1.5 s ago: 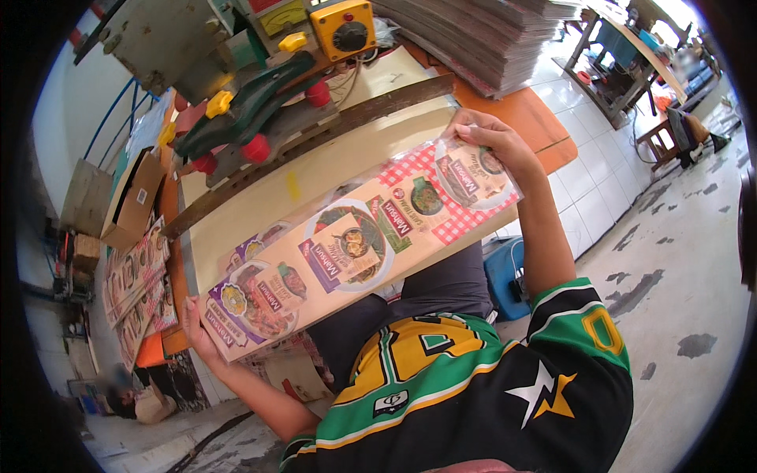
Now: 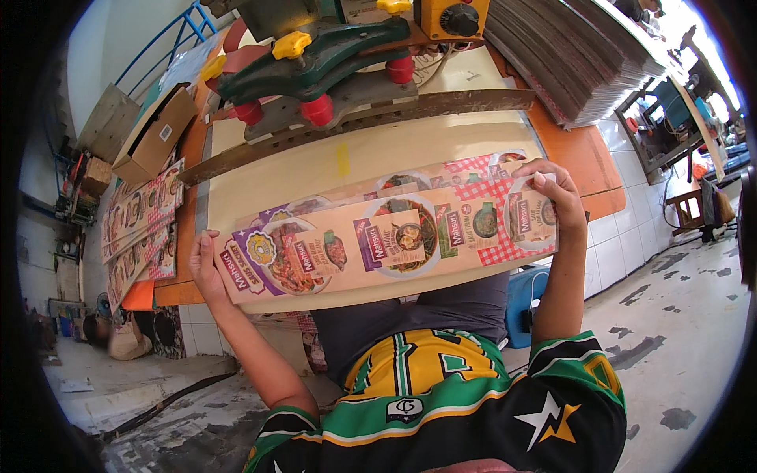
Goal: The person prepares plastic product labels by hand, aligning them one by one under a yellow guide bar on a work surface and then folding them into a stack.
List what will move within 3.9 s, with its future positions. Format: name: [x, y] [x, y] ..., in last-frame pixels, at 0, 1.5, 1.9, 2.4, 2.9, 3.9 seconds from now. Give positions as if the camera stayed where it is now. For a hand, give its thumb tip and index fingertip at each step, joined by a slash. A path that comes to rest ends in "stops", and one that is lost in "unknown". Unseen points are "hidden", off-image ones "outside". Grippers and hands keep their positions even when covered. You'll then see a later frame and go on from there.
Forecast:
long printed food label in clear plastic sleeve: [390, 238] [385, 207] [393, 203] [384, 194] [368, 173] [363, 168]
left hand: [203, 238]/[212, 236] [170, 235]/[173, 228] [218, 245]/[215, 236] [211, 229]/[207, 214] [223, 205]/[227, 195] [223, 196]/[225, 191]
right hand: [537, 178]/[520, 176] [552, 161]/[543, 151] [545, 185]/[542, 177] [541, 163]/[537, 160] [504, 142]/[500, 131] [495, 137]/[493, 129]

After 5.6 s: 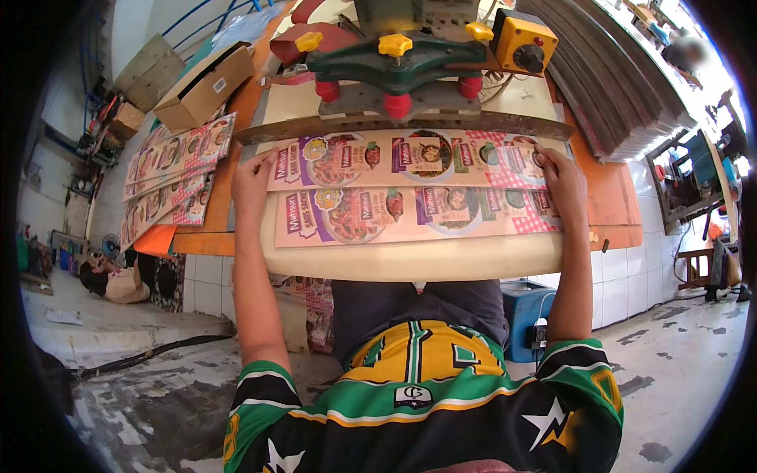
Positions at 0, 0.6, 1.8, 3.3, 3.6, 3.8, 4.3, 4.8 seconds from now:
left hand: [274, 154]/[273, 152] [271, 154]/[271, 150] [268, 185]/[268, 173] stops
right hand: [541, 158]/[540, 148] [538, 157]/[538, 149] [546, 172]/[543, 163] stops

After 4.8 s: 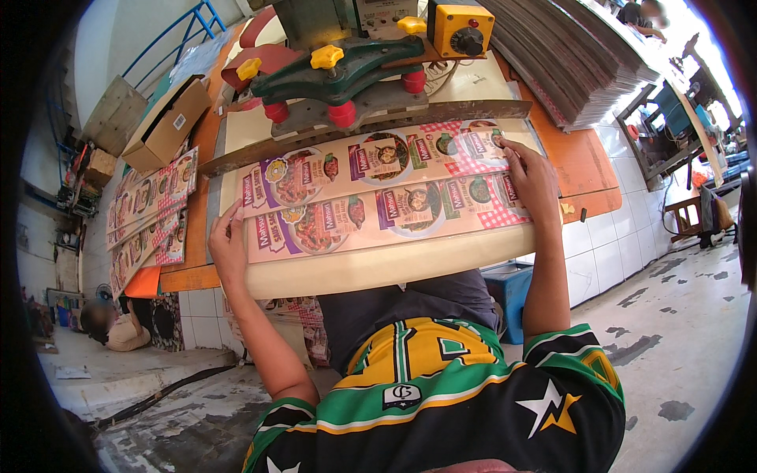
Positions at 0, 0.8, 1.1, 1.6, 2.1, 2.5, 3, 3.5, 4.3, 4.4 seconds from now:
left hand: [238, 211]/[238, 200] [238, 212]/[237, 199] [238, 212]/[237, 200] [239, 211]/[237, 200] [240, 197]/[237, 185] [243, 183]/[241, 173] [243, 183]/[240, 173] [242, 181]/[239, 171] [235, 182]/[232, 175] [232, 184]/[229, 176]
right hand: [509, 152]/[506, 142] [510, 150]/[506, 141] [510, 151]/[506, 141] [509, 152]/[506, 142] [505, 141]/[505, 133] [497, 133]/[496, 124] [498, 133]/[496, 124] [497, 133]/[496, 126] [507, 134]/[502, 119] [509, 134]/[501, 118]

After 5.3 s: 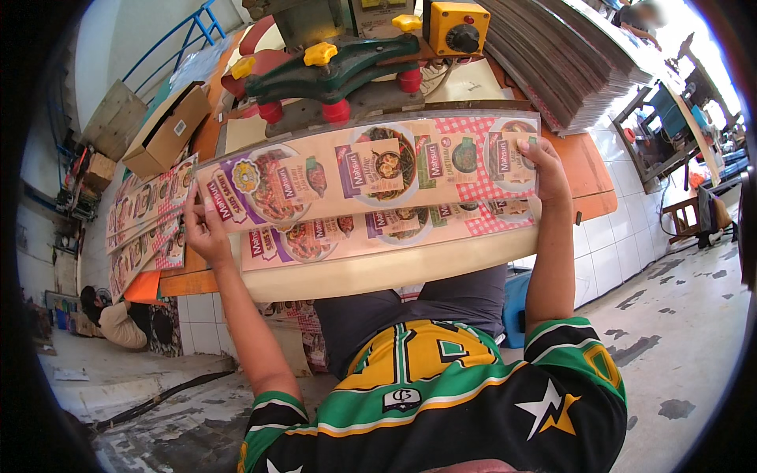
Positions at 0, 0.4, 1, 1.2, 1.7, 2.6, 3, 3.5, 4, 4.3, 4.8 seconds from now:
long printed food label in clear plastic sleeve: [371, 168] [367, 162] [365, 163] [365, 161] [363, 161] [355, 185] [348, 187] stops
left hand: [209, 201]/[196, 186] [202, 204]/[179, 192] [202, 201]/[184, 190] [199, 201]/[183, 191] [199, 201]/[181, 193] [281, 186]/[267, 167] [475, 164]/[461, 151] [525, 150]/[520, 146] stops
right hand: [523, 143]/[509, 143] [522, 139]/[507, 138] [519, 140]/[503, 139] [516, 141]/[501, 139] [510, 143]/[498, 137] [496, 171]/[486, 158] [491, 173]/[482, 159] [492, 171]/[494, 167] stops

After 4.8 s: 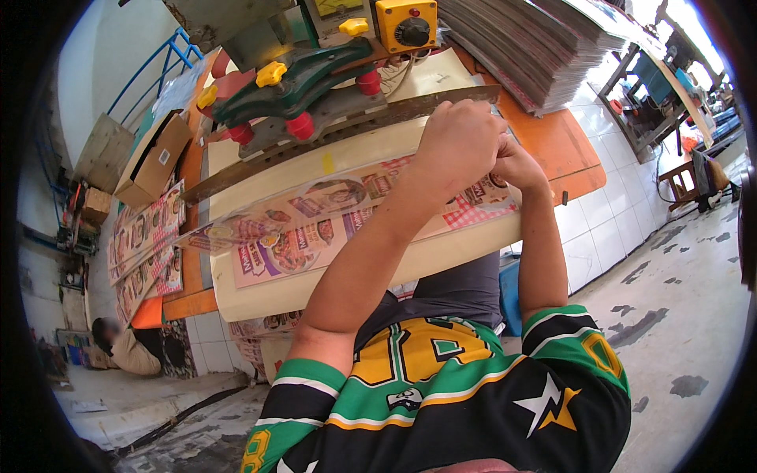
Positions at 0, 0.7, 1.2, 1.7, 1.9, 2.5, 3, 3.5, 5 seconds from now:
left hand: [500, 139]/[493, 136] [498, 141]/[500, 142] [475, 133]/[465, 129] [472, 126]/[457, 125] [479, 126]/[467, 123] [490, 137]/[487, 138] [495, 130]/[487, 129] [492, 128]/[483, 126] [486, 123]/[479, 125]
right hand: [474, 165]/[468, 156] [472, 161]/[467, 147] [465, 163]/[457, 159] [463, 160]/[454, 155] [462, 160]/[455, 155] [467, 162]/[462, 159] [466, 160]/[462, 162] [464, 160]/[458, 160] [461, 164]/[452, 163]

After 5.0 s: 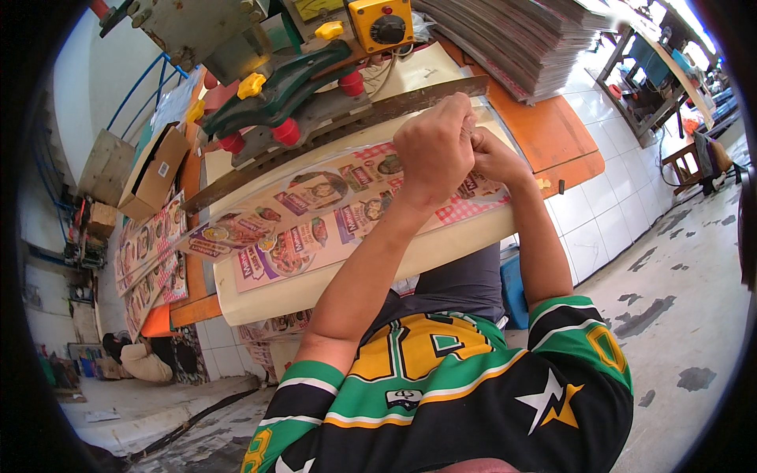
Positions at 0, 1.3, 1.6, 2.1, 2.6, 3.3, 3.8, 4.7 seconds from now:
long printed food label in clear plastic sleeve: [317, 193] [330, 190] [354, 193] [413, 168] [467, 141] [448, 136] [454, 136] [455, 139]
left hand: [470, 115]/[463, 118] [404, 146]/[393, 142] [289, 204]/[278, 199] [253, 223]/[251, 216] [300, 193]/[308, 184] [319, 177]/[329, 159] [328, 179]/[331, 160] [305, 186]/[314, 177]
right hand: [451, 158]/[443, 158] [451, 147]/[455, 156] [489, 146]/[485, 144] [563, 113]/[556, 98] [446, 125]/[441, 94] [328, 170]/[316, 155] [331, 178]/[330, 168] [362, 157]/[352, 145]

